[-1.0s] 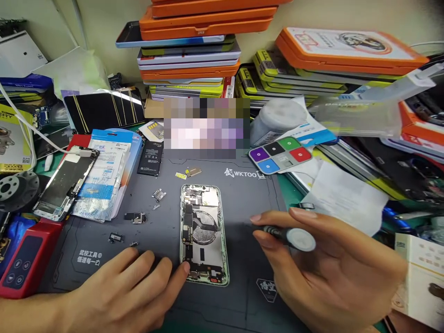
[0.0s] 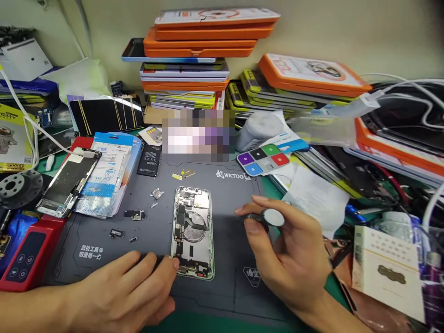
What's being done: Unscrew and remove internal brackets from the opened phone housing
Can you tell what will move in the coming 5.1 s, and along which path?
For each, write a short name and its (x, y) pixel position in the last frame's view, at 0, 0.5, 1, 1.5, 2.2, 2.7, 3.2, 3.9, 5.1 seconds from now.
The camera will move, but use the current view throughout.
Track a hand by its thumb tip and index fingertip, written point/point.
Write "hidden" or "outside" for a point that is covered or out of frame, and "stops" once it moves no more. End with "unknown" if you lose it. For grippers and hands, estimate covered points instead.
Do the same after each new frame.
grey precision screwdriver: (262, 217) (253, 211) (259, 222) (257, 226) (250, 221) (253, 224) (237, 316) (234, 260) (240, 235)
left hand: (167, 293)/(177, 270) (171, 313)/(176, 271) (165, 293)/(177, 269) (163, 289)/(178, 266) (160, 302)/(175, 274) (160, 297)/(176, 273) (160, 289)/(169, 269) (164, 293)/(184, 279) (157, 295)/(184, 280)
right hand: (245, 221)/(254, 196) (241, 218)/(249, 194) (247, 223)/(252, 197) (246, 225)/(277, 195) (234, 229)/(253, 202) (232, 229)/(257, 205) (226, 302)/outside (224, 262)/(273, 241) (244, 220)/(243, 189)

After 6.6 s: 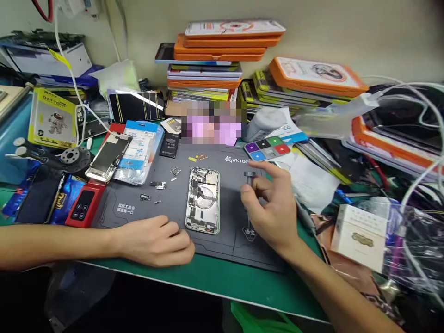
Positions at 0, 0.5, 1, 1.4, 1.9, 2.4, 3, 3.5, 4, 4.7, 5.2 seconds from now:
grey precision screwdriver: (249, 192) (237, 186) stops
small dark metal bracket: (145, 197) (145, 197) (145, 197) (145, 197) (145, 197) (144, 195) hidden hidden hidden (161, 217) (168, 219)
left hand: (178, 246)/(187, 242) (164, 179)/(158, 178) (159, 178)/(158, 178) (161, 173)/(160, 171) (144, 187)/(145, 180) (139, 196)/(142, 192) (147, 196)/(144, 192) (175, 197)/(176, 195) (156, 188)/(166, 184) (159, 219)/(157, 215) (164, 223)/(166, 216)
right hand: (241, 186)/(243, 166) (233, 185)/(226, 175) (233, 185)/(224, 174) (234, 185)/(228, 172) (234, 182)/(226, 170) (236, 182)/(227, 170) (235, 184)/(226, 171) (233, 185)/(225, 173) (233, 187)/(225, 174) (234, 184)/(226, 171) (235, 184)/(227, 170)

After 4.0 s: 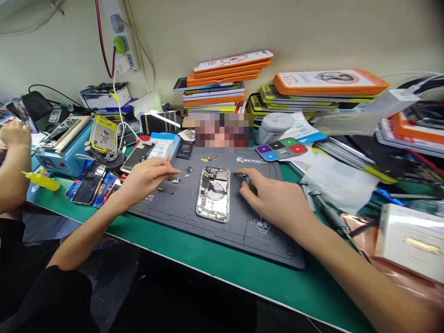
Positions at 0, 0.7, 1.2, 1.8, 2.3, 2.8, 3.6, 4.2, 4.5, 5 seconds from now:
small dark metal bracket: hidden (175, 201) (181, 205) (206, 205) (207, 208) (207, 207) (207, 207) hidden hidden hidden
left hand: (171, 176)/(180, 174) (173, 201)/(172, 199) (177, 206)/(180, 202) (205, 207)/(204, 202) (205, 209)/(206, 205) (201, 205)/(207, 205) (201, 207)/(206, 205) (204, 209)/(206, 204) (203, 210)/(208, 203) (199, 213)/(207, 207)
right hand: (245, 183)/(239, 173) (246, 180)/(239, 170) (247, 179)/(240, 169) (246, 180)/(240, 169) (246, 181)/(240, 170) (246, 181)/(240, 171) (247, 182)/(241, 172) (247, 182)/(241, 171) (248, 181)/(241, 170) (245, 180)/(242, 164)

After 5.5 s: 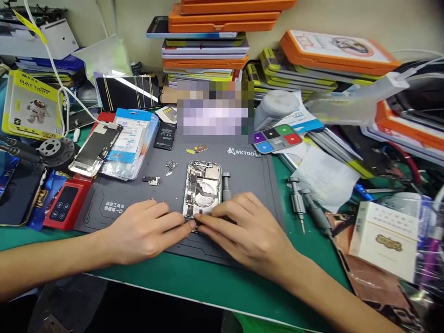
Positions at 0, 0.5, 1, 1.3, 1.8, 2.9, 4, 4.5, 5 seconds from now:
left hand: (181, 229)/(192, 223) (183, 228)/(191, 224) (183, 230)/(191, 226) (182, 232)/(190, 226) (182, 232)/(190, 226) (183, 231)/(189, 226) (182, 231)/(187, 227) stops

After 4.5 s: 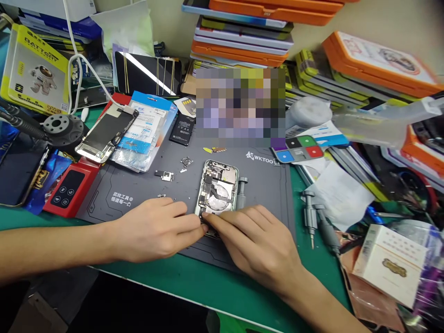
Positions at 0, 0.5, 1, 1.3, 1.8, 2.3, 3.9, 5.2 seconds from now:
left hand: (194, 233)/(196, 230) (195, 234)/(196, 230) (195, 234)/(194, 231) (195, 234)/(193, 232) (195, 233)/(194, 231) (195, 234)/(195, 231) (194, 234)/(195, 232) (195, 235)/(208, 231)

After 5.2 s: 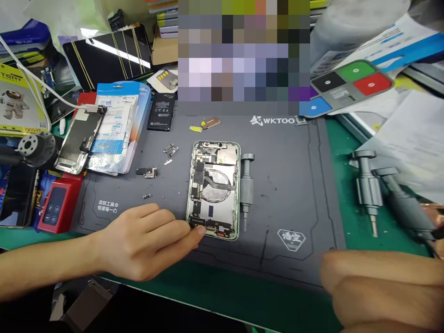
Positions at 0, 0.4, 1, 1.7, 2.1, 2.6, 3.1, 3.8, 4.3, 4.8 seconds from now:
grey precision screwdriver: (246, 190) (246, 190) (246, 190) (248, 193) (250, 192) (253, 197) (263, 198) (301, 184) (254, 232) (256, 247)
left hand: (188, 238)/(200, 233) (188, 238)/(200, 234) (183, 259)/(178, 261) (164, 187)/(168, 181) (167, 186)/(167, 183) (157, 182)/(159, 179) (186, 231)/(181, 231) (185, 223)/(171, 239) (196, 247)/(198, 238) (195, 244)/(202, 239)

